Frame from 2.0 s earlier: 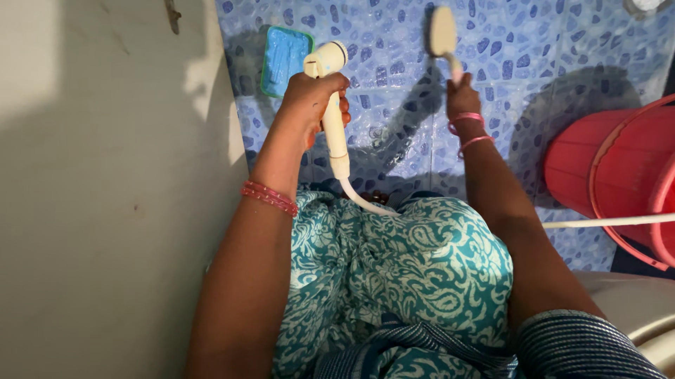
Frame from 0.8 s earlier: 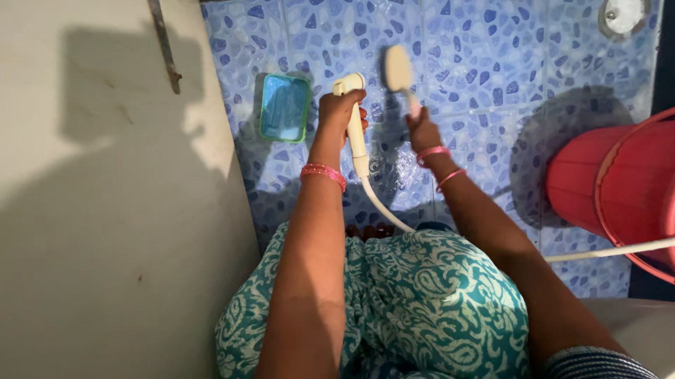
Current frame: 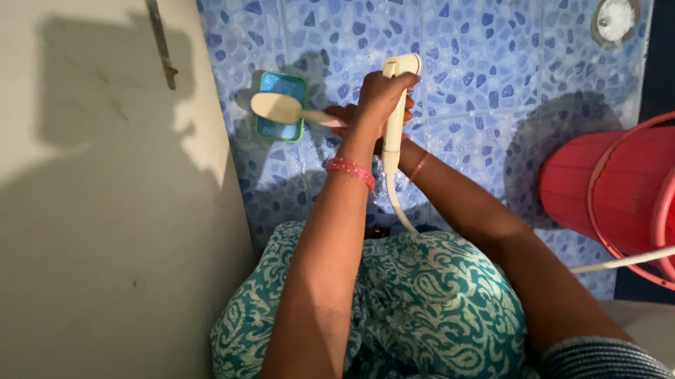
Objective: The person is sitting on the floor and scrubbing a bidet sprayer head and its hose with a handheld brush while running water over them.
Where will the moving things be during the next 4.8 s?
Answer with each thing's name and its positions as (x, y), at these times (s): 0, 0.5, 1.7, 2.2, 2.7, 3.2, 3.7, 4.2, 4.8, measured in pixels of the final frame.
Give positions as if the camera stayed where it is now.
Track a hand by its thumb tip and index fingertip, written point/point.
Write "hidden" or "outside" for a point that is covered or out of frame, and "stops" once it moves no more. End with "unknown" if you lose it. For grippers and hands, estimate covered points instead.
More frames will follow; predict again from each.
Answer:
cream bidet sprayer with hose: (397, 114) (392, 118) (346, 124) (386, 107) (389, 106) (393, 103) (347, 132) (351, 138) (352, 136)
cream scrub brush with pink handle: (299, 114) (300, 112) (412, 91) (300, 106) (301, 114) (308, 126) (371, 120) (419, 99) (416, 87)
left hand: (413, 79)/(409, 87) (410, 82)/(408, 90) (347, 89)/(351, 96) (399, 72)/(400, 79) (403, 67)/(406, 75) (406, 63)/(409, 70) (346, 101)/(349, 108) (353, 110)/(355, 115) (355, 107)/(356, 113)
right hand: (341, 126)/(335, 108) (329, 140)/(323, 113) (412, 120)/(423, 94) (343, 154)/(340, 134) (337, 157)/(332, 143) (370, 138)/(362, 135) (386, 150)/(387, 127) (419, 124)/(428, 109) (417, 112)/(425, 94)

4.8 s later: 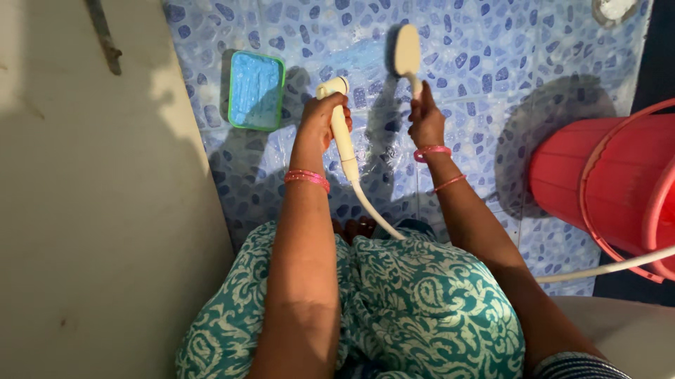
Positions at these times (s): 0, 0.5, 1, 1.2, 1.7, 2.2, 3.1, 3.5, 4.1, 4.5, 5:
cream bidet sprayer with hose: (341, 128) (340, 121) (334, 125) (332, 129) (332, 131) (333, 132) (309, 114) (328, 129) (320, 132) (323, 133) (327, 133)
cream scrub brush with pink handle: (411, 74) (323, 84) (417, 85) (357, 108) (403, 67) (378, 80) (387, 78) (379, 78) (420, 79) (349, 81) (380, 91)
left hand: (344, 97)/(345, 102) (344, 87)/(343, 92) (335, 91)/(333, 98) (333, 95)/(332, 103) (335, 99)/(333, 106) (334, 99)/(333, 106) (306, 74)/(307, 82) (332, 94)/(329, 92) (331, 101)/(328, 101) (333, 105)/(330, 101) (336, 105)/(333, 103)
right hand: (411, 102)/(420, 81) (354, 134)/(354, 110) (417, 111)/(428, 93) (374, 136)/(380, 110) (404, 94)/(414, 73) (384, 110)/(390, 85) (395, 86)/(400, 70) (376, 97)/(386, 66) (403, 109)/(414, 81) (358, 116)/(362, 91) (388, 116)/(385, 109)

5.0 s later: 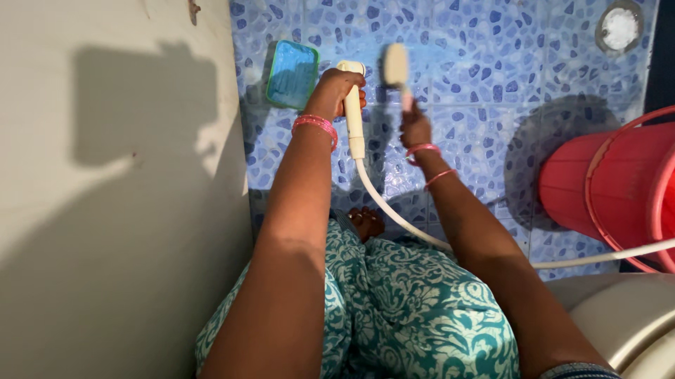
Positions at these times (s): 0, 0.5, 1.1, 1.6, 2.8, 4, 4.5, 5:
cream bidet sprayer with hose: (353, 109) (353, 106) (354, 103) (354, 104) (356, 102) (356, 99) (366, 105) (384, 122)
cream scrub brush with pink handle: (401, 84) (422, 84) (365, 108) (451, 85) (466, 77) (381, 80) (455, 83) (356, 85)
left hand: (364, 83)/(361, 84) (365, 78)/(361, 79) (365, 74)/(361, 75) (364, 75)/(361, 76) (368, 74)/(365, 74) (368, 69)/(365, 71) (379, 77)/(374, 80) (404, 97)/(398, 96)
right hand: (406, 105)/(404, 103) (427, 104)/(430, 97) (374, 123)/(379, 106) (446, 104)/(456, 93) (460, 102)/(467, 96) (391, 113)/(397, 100) (450, 105)/(453, 98) (380, 129)/(384, 127)

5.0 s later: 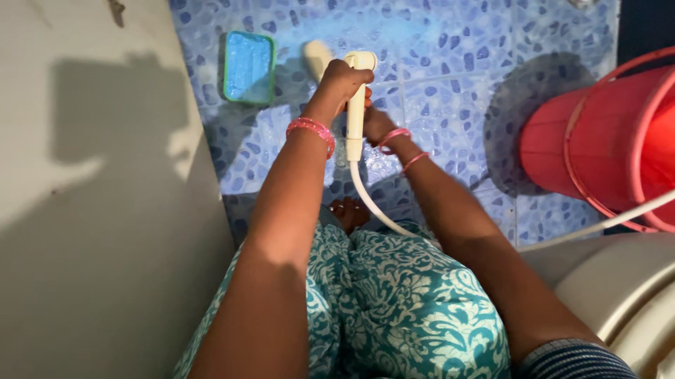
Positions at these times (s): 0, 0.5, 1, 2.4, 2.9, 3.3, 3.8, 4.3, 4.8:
cream bidet sprayer with hose: (356, 105) (358, 111) (325, 105) (314, 111) (295, 100) (301, 92) (279, 94) (291, 101) (289, 96)
cream scrub brush with pink handle: (324, 69) (448, 70) (362, 73) (404, 63) (366, 68) (347, 63) (330, 76) (399, 58) (366, 61)
left hand: (372, 77)/(368, 77) (375, 85)/(370, 85) (334, 74)/(331, 75) (322, 81)/(319, 82) (302, 66)/(296, 66) (305, 57)/(300, 60) (275, 59)/(272, 59) (295, 67)/(289, 66) (295, 61)/(290, 64)
right hand: (355, 113)/(359, 111) (433, 91)/(446, 95) (372, 106)/(385, 100) (404, 92)/(416, 92) (375, 100)/(387, 95) (364, 92)/(373, 86) (346, 107)/(357, 100) (398, 88)/(411, 87) (376, 92)/(389, 87)

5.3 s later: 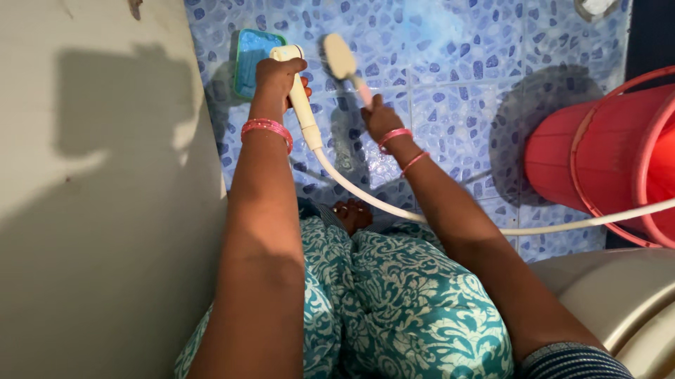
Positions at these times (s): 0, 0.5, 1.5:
cream scrub brush with pink handle: (351, 75) (406, 61) (350, 77)
right hand: (366, 106)/(378, 100) (403, 89)/(417, 88) (369, 108)/(381, 101)

